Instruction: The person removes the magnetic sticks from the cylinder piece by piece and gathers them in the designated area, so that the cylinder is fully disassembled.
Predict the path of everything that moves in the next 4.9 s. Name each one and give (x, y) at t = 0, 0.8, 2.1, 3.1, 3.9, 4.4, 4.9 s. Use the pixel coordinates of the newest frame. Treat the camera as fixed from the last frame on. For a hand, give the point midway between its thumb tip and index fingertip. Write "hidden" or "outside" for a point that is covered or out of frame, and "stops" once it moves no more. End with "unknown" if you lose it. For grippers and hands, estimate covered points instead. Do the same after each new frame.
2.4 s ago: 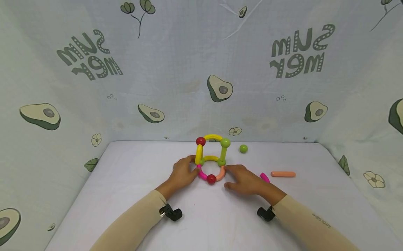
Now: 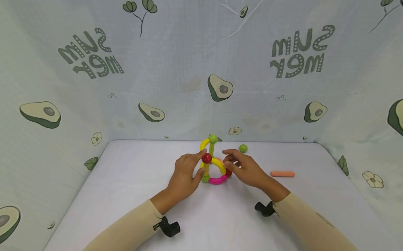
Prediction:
curved yellow magnetic stick: (219, 165) (217, 171) (239, 174) (255, 178) (258, 181) stops
right hand: (230, 160) (222, 173) (245, 177) (261, 182) (264, 185) (266, 186) (262, 181)

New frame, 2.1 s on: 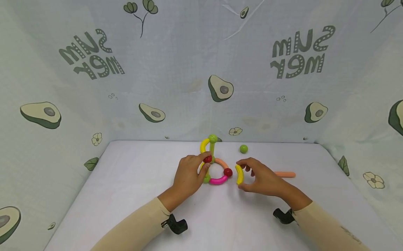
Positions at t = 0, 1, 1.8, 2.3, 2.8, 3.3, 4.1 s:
curved yellow magnetic stick: (240, 174) (255, 178) (259, 182) (260, 182) (260, 185) (260, 185) hidden
left hand: (218, 161) (218, 161) (218, 161) (218, 161) (218, 161) (214, 159) (207, 150)
right hand: (246, 178) (262, 182) (265, 186) (266, 186) (263, 182) (246, 171) (219, 161)

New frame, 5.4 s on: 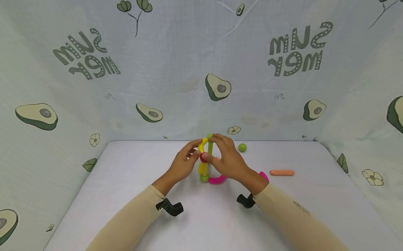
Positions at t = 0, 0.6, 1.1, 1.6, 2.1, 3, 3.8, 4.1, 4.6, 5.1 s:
curved yellow magnetic stick: (202, 144) (202, 143) (202, 142) (201, 142) (200, 143) (191, 147) (175, 164) (170, 166) (162, 169) (156, 170)
left hand: (209, 147) (213, 150) (212, 152) (210, 154) (210, 155) (201, 157) (184, 170) (178, 173) (169, 174) (163, 175)

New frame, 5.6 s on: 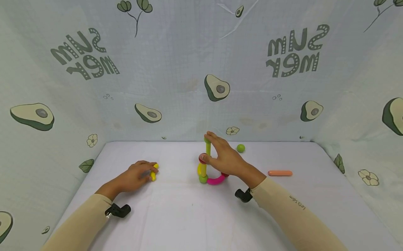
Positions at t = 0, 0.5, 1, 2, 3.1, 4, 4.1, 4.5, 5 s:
left hand: (160, 176) (162, 174) (170, 169) (204, 174) (211, 175) (215, 173) stops

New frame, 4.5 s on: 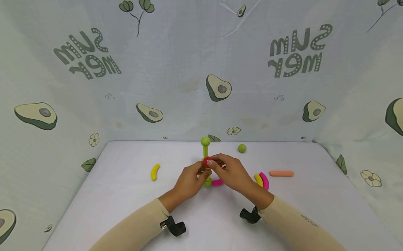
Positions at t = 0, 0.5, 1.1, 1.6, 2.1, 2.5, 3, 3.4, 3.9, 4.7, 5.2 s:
red magnetic ball: (208, 162) (208, 163) (209, 163) (217, 158) (229, 154) (236, 152) (246, 149) (251, 148) (252, 148) stops
right hand: (215, 164) (216, 165) (216, 165) (224, 160) (236, 156) (244, 154) (254, 150) (260, 149) (261, 150) (261, 152) (255, 146)

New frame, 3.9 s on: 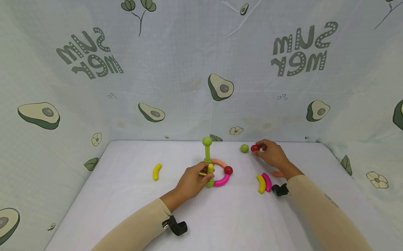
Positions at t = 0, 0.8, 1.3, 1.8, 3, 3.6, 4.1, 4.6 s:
green magnetic ball: (207, 142) (207, 142) (207, 142) (207, 142) (209, 141) (210, 141) (214, 139) (235, 139)
left hand: (221, 173) (222, 174) (217, 168) (210, 151) (217, 150) stops
right hand: (264, 150) (264, 152) (258, 146) (238, 142) (217, 139) (216, 143) (220, 140) (242, 140)

